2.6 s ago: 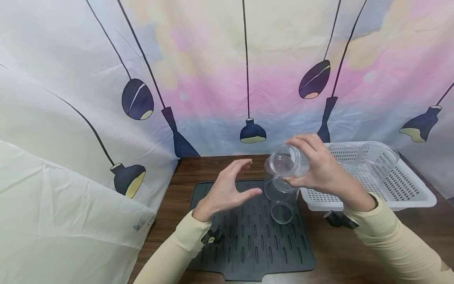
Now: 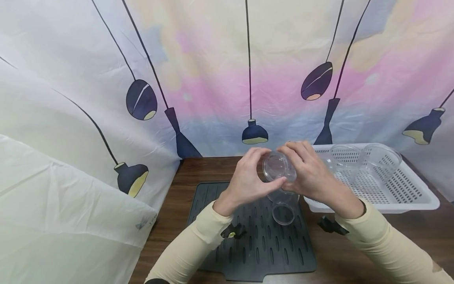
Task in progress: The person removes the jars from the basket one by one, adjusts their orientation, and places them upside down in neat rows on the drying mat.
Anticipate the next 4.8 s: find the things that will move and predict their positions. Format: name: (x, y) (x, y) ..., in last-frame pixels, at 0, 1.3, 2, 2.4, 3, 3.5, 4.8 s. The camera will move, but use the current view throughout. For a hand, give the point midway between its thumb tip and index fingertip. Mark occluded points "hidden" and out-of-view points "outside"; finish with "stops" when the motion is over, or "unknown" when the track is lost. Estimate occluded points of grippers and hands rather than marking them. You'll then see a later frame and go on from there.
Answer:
tall clear plastic jar: (281, 167) (292, 163) (298, 162) (298, 162) (297, 160) (299, 159) (303, 161)
left hand: (274, 167) (266, 164) (264, 163) (263, 163) (260, 162) (262, 163) (263, 165)
right hand: (274, 168) (293, 164) (318, 158) (325, 154) (325, 151) (324, 151) (327, 155)

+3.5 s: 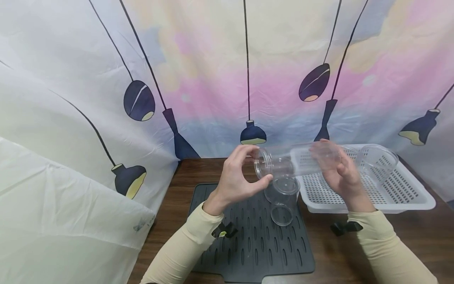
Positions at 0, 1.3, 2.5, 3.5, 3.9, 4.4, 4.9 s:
tall clear plastic jar: (298, 160) (302, 162) (320, 165) (322, 179) (316, 189) (312, 194) (307, 203)
left hand: (261, 164) (262, 166) (245, 170) (232, 182) (230, 188) (229, 195) unknown
right hand: (323, 152) (325, 156) (347, 152) (344, 161) (334, 168) (324, 177) (312, 189)

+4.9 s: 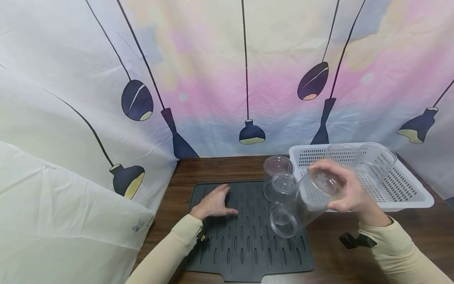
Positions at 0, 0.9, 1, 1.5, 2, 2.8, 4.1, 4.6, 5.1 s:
tall clear plastic jar: (306, 202) (298, 215) (297, 216) (294, 218) (293, 218) (293, 219) (293, 220) (292, 223) (291, 224)
right hand: (311, 188) (295, 202) (294, 204) (290, 208) (288, 208) (287, 210) (286, 212) (285, 215) (284, 216)

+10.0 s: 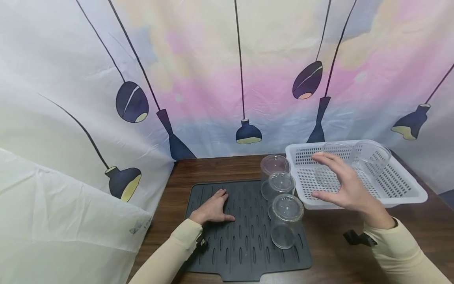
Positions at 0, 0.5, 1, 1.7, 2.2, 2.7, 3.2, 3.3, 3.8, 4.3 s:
right hand: (307, 177) (317, 168) (326, 162) (335, 159) (341, 156) (344, 155) (346, 156) (346, 156) (347, 157) (345, 160)

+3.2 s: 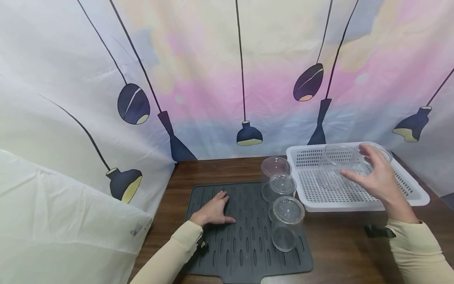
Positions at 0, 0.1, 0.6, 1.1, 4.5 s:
right hand: (347, 158) (348, 158) (349, 159) (347, 161) (332, 157)

